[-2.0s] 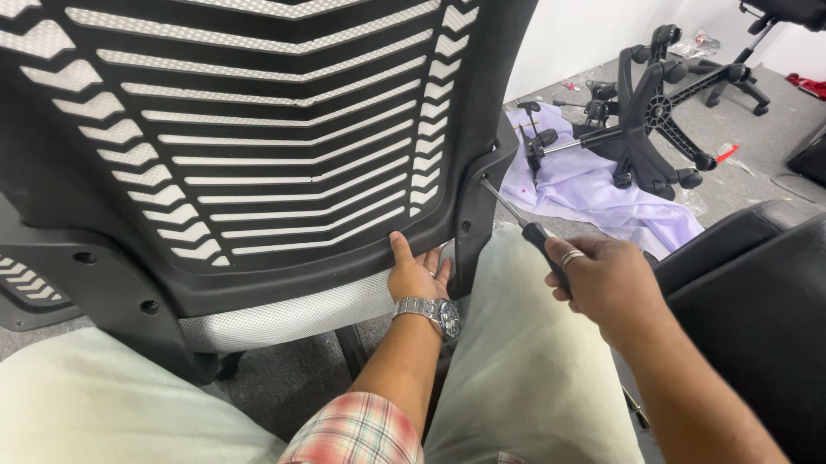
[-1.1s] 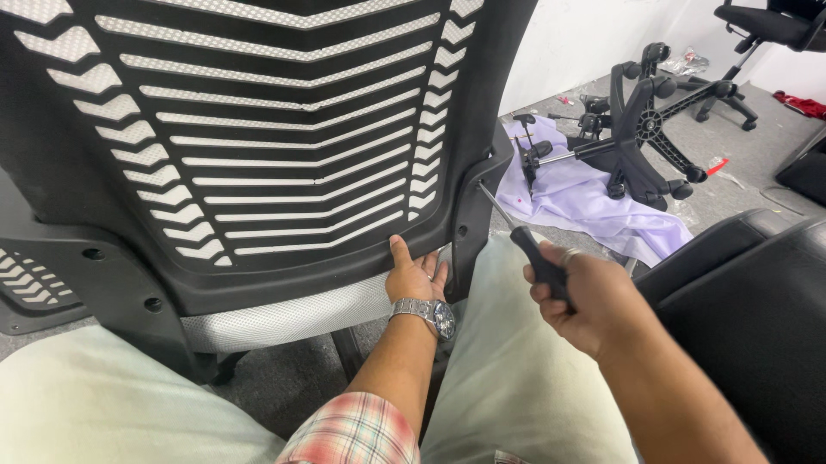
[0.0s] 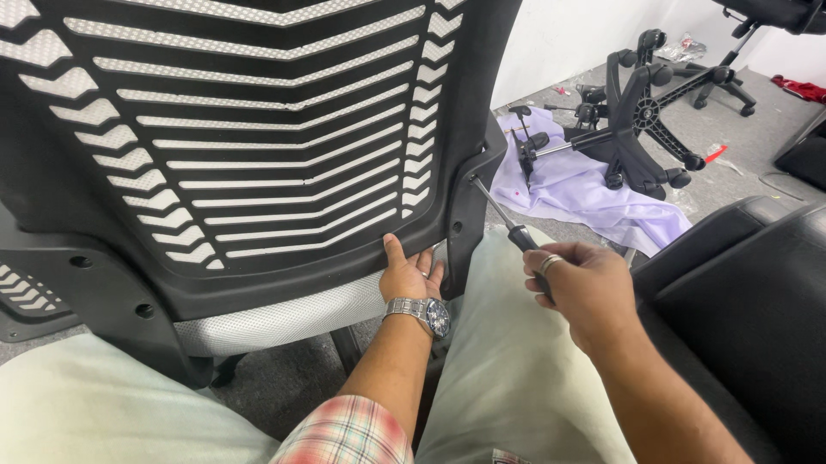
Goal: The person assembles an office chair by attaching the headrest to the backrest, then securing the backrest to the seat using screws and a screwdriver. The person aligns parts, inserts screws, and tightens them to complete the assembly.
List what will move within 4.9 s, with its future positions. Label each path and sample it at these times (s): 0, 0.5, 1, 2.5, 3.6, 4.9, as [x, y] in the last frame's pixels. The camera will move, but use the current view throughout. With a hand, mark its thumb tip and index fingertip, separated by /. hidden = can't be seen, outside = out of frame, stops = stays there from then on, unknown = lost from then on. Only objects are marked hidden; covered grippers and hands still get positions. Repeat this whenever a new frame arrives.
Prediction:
black-handled screwdriver: [520, 236] [521, 239] [522, 238] [504, 241] [514, 269] [521, 276]
black slatted chair backrest: [276, 137] [275, 138] [282, 137] [276, 143] [269, 157] [271, 157]
left hand: [385, 236]/[408, 245] [384, 238]/[408, 247] [387, 237]/[411, 248] [390, 233]/[415, 256] [491, 213]/[509, 235] [512, 240]/[512, 239]
right hand: [534, 253]/[537, 255] [540, 255]/[532, 257] [540, 242]/[523, 256] [513, 251]/[507, 257] [521, 233]/[503, 245] [460, 163]/[456, 125]

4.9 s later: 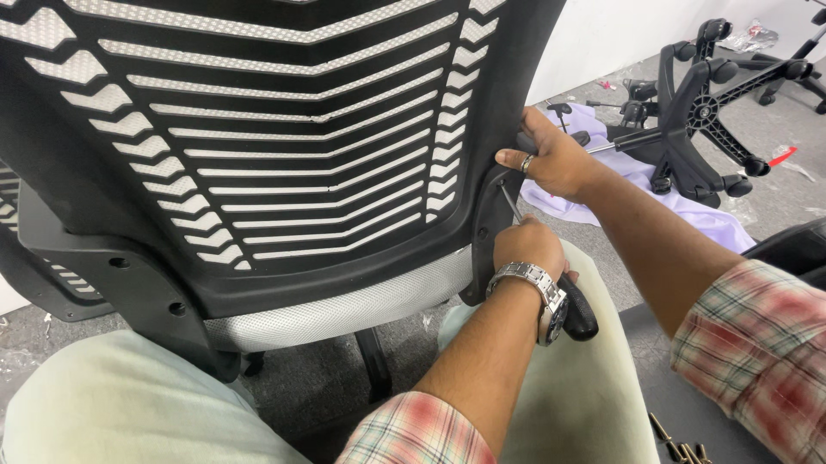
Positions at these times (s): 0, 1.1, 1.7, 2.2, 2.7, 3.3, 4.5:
black-handled screwdriver: [558, 281] [550, 276] [558, 275] [561, 282] [554, 257] [549, 255] [552, 246]
left hand: [550, 242]/[551, 241] [528, 219]/[552, 235] [539, 225]/[556, 240] [551, 246]/[542, 236] [533, 215]/[550, 217] [529, 207]/[546, 216] [526, 199]/[544, 214]
right hand: [500, 157]/[498, 115] [542, 140]/[526, 126] [589, 265]/[572, 258] [563, 298]/[574, 281] [585, 272]/[572, 263] [569, 271]/[561, 266] [587, 271]/[576, 256]

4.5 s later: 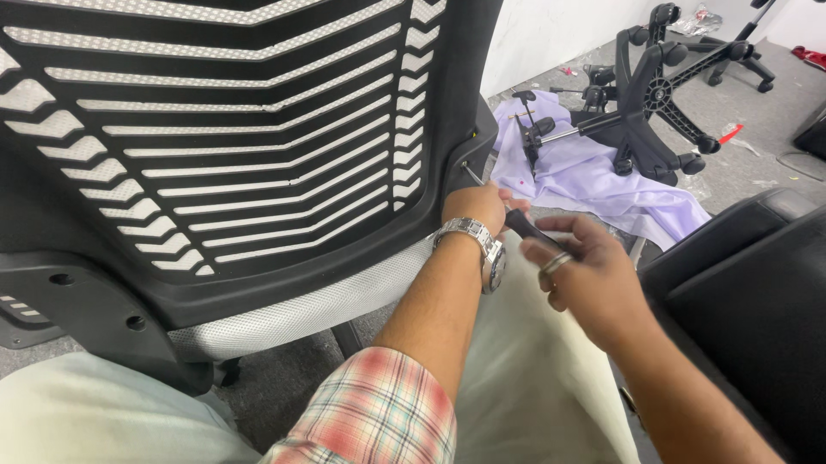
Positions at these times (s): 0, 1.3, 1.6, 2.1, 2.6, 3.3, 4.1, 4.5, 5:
left hand: [492, 182]/[511, 195] [496, 170]/[513, 185] [498, 166]/[514, 180] [492, 162]/[504, 174] [492, 163]/[506, 175] [492, 165]/[505, 181] [489, 160]/[501, 178] [426, 200]/[442, 215] [386, 208]/[404, 239]
right hand: [554, 243]/[543, 230] [537, 242]/[543, 226] [546, 233]/[543, 228] [562, 222]/[534, 225] [554, 224]/[540, 227] [536, 257]/[553, 243] [564, 231]/[543, 239] [553, 230]/[536, 236] [552, 224]/[534, 227]

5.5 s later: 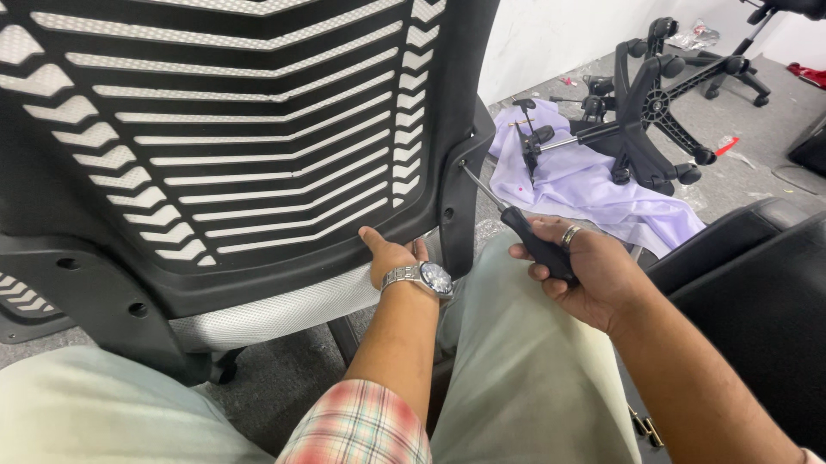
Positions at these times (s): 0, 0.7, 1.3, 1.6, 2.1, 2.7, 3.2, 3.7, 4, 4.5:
black-handled screwdriver: [515, 219] [525, 228] [541, 225] [536, 222] [538, 213] [527, 205] [527, 201] [524, 193] [526, 195] [522, 204]
black slatted chair backrest: [265, 133] [270, 124] [288, 135] [287, 138] [298, 149] [297, 154] stops
left hand: [359, 231]/[404, 247] [361, 235]/[398, 256] [375, 239]/[411, 262] [377, 236]/[412, 260] [408, 219]/[420, 231] [398, 215]/[412, 217] [399, 218]/[411, 219] [399, 219]/[408, 217] [398, 220]/[407, 222] [392, 218]/[402, 217]
right hand: [545, 226]/[524, 225] [556, 233]/[534, 231] [572, 228]/[553, 225] [565, 226]/[549, 223] [564, 218]/[548, 212] [551, 214]/[537, 205] [551, 210]/[539, 203] [531, 213]/[538, 191] [542, 209]/[539, 197] [552, 208]/[537, 220]

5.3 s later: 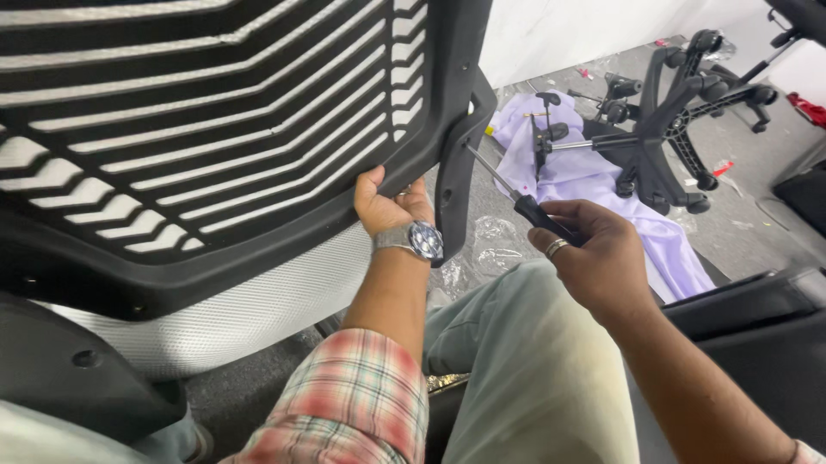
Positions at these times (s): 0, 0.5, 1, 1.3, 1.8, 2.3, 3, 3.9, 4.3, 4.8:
black-handled screwdriver: [527, 208] [527, 204] [526, 207] [566, 233] [606, 279] [563, 270] [554, 271] [732, 441] outside outside
black slatted chair backrest: [252, 103] [251, 97] [247, 96] [242, 97] [235, 94] [226, 98] [244, 103] stops
left hand: [376, 167]/[382, 156] [383, 162]/[386, 156] [381, 162]/[387, 158] [381, 163]/[386, 157] [375, 167]/[384, 167] [347, 189]/[358, 195] [400, 211]/[404, 209] [721, 353]/[702, 357] [723, 418]/[693, 429] [745, 415]/[714, 426]
right hand: [534, 232]/[545, 211] [534, 230]/[541, 212] [538, 230]/[537, 214] [581, 257]/[575, 240] [609, 304]/[608, 283] [564, 293]/[563, 271] [562, 294]/[558, 269] [731, 460]/[702, 422] outside outside

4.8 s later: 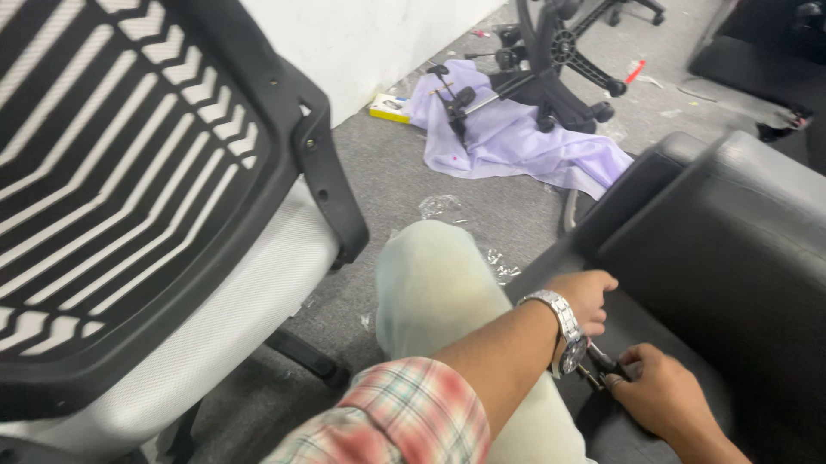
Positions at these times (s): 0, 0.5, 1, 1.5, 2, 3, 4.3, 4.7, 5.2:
black-handled screwdriver: [604, 361] [568, 321] hidden hidden hidden hidden hidden hidden hidden
black slatted chair backrest: [123, 187] [123, 187] [149, 193] [166, 184] [183, 178] [198, 175] [207, 157] [195, 150] [196, 169]
left hand: [615, 278]/[607, 298] [384, 196]/[404, 207] [224, 274]/[250, 278] [138, 304]/[153, 319] [143, 299]/[169, 317] [70, 246]/[102, 285] outside [48, 83]/[71, 80] [265, 230]/[286, 242]
right hand: [609, 381]/[626, 364] [460, 224]/[474, 205] [279, 148]/[283, 150] [287, 193]/[309, 210] [278, 179]/[266, 206] [258, 179]/[259, 209] [278, 214]/[276, 248] [280, 216]/[296, 261] [287, 223]/[309, 261]

